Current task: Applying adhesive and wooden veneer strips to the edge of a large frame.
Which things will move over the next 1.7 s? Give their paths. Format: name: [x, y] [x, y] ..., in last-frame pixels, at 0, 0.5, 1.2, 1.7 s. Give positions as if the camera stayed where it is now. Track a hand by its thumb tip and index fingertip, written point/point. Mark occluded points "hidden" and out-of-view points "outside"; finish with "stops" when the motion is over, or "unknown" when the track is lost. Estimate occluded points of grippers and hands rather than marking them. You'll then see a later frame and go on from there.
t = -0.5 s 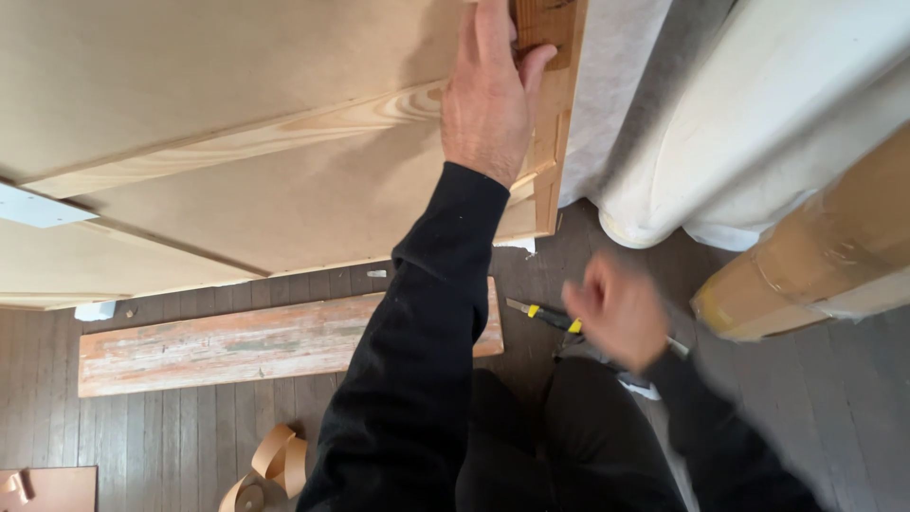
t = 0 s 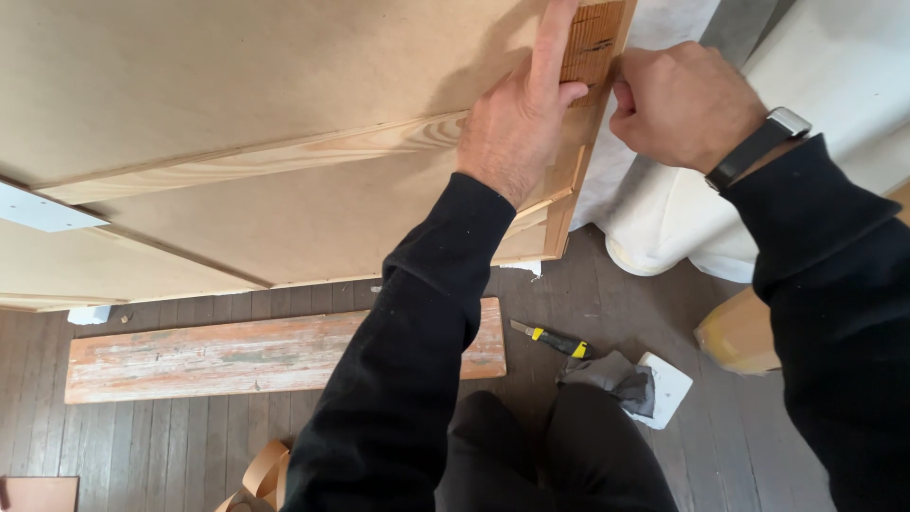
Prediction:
small wooden block: [587, 44] [594, 37] [589, 44] [586, 69]
left hand: [579, 94]/[566, 1] [583, 75]/outside [573, 85]/outside [573, 91]/[568, 36]
right hand: [640, 107]/[641, 104] [626, 119]/[633, 119] [582, 498]/[596, 494] [582, 498]/[595, 495]

